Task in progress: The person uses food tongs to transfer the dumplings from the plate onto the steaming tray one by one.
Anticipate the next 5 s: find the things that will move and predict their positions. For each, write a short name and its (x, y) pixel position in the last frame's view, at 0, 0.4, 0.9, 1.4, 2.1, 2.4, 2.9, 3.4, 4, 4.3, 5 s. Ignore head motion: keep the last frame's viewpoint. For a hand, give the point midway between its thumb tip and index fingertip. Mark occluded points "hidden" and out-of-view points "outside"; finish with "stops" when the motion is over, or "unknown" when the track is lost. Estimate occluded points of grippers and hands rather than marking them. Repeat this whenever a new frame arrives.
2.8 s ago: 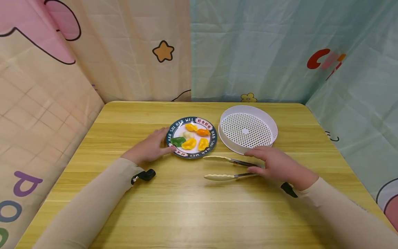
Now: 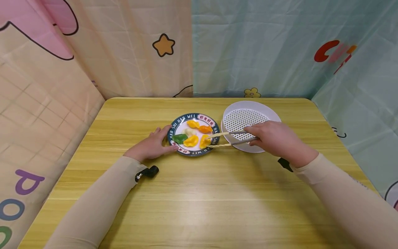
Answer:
metal tongs with cream tips: (234, 138) (234, 135) (231, 135) (230, 133) (229, 131) (227, 132) (226, 132) (226, 133) (225, 131) (227, 130) (267, 123)
yellow dumpling: (205, 141) (205, 141) (203, 140) (202, 138) (202, 138) (200, 138) (198, 136) (196, 132) (195, 130) (196, 129) (235, 116)
right hand: (247, 139) (248, 137) (244, 135) (243, 132) (243, 130) (239, 131) (239, 132) (237, 134) (236, 132) (240, 132) (286, 133)

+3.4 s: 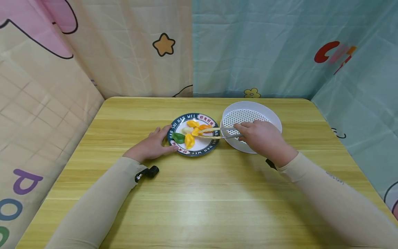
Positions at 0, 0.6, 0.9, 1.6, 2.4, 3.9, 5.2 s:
metal tongs with cream tips: (226, 133) (225, 131) (227, 130) (267, 123) (265, 121) (255, 117) (216, 145)
yellow dumpling: (196, 131) (195, 129) (196, 129) (235, 116) (235, 124) (230, 122) (230, 122)
right hand: (237, 134) (236, 133) (240, 132) (287, 134) (279, 128) (265, 124) (226, 156)

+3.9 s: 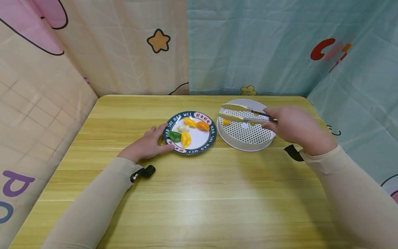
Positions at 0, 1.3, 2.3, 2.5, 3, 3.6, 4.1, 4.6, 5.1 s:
metal tongs with cream tips: (252, 116) (213, 144) (212, 143) (212, 142) (215, 148) (211, 142) (209, 148) stops
right hand: (262, 122) (223, 155) (221, 152) (222, 152) (227, 160) (223, 155) (219, 160) stops

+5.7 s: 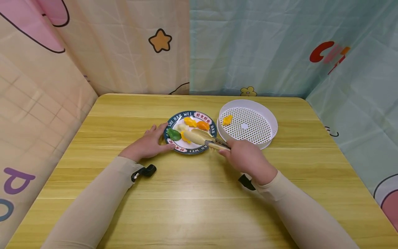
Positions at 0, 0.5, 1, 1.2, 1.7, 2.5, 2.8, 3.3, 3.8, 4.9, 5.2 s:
metal tongs with cream tips: (213, 142) (211, 144) (211, 142) (213, 140) (260, 119) (264, 121) (264, 122) (264, 123) (266, 123) (226, 128) (225, 129)
yellow dumpling: (185, 137) (185, 133) (185, 133) (187, 131) (236, 107) (245, 116) (245, 115) (244, 116) stops
right hand: (223, 155) (221, 154) (220, 150) (225, 147) (272, 132) (279, 132) (278, 132) (279, 133) (279, 133) (237, 135) (236, 137)

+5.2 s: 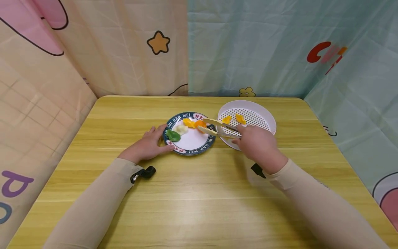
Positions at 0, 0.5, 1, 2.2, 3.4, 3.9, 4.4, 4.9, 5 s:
metal tongs with cream tips: (224, 130) (222, 129) (221, 130) (219, 130) (219, 131) (226, 127) (255, 120) (273, 122) (273, 123)
orange dumpling: (200, 124) (199, 124) (199, 124) (198, 126) (196, 125) (202, 119) (233, 109) (253, 112) (254, 113)
right hand: (235, 137) (233, 138) (232, 140) (229, 139) (228, 139) (237, 134) (267, 130) (286, 137) (286, 138)

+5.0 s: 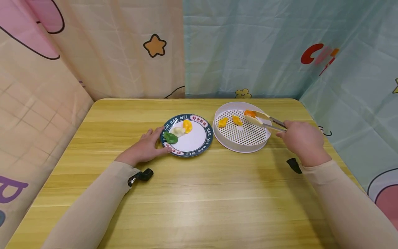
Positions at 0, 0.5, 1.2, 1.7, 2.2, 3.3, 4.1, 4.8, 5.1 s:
metal tongs with cream tips: (269, 123) (268, 123) (266, 124) (267, 124) (257, 123) (203, 144) (198, 140) stops
right hand: (282, 138) (280, 136) (279, 137) (280, 137) (270, 137) (211, 149) (207, 143) stops

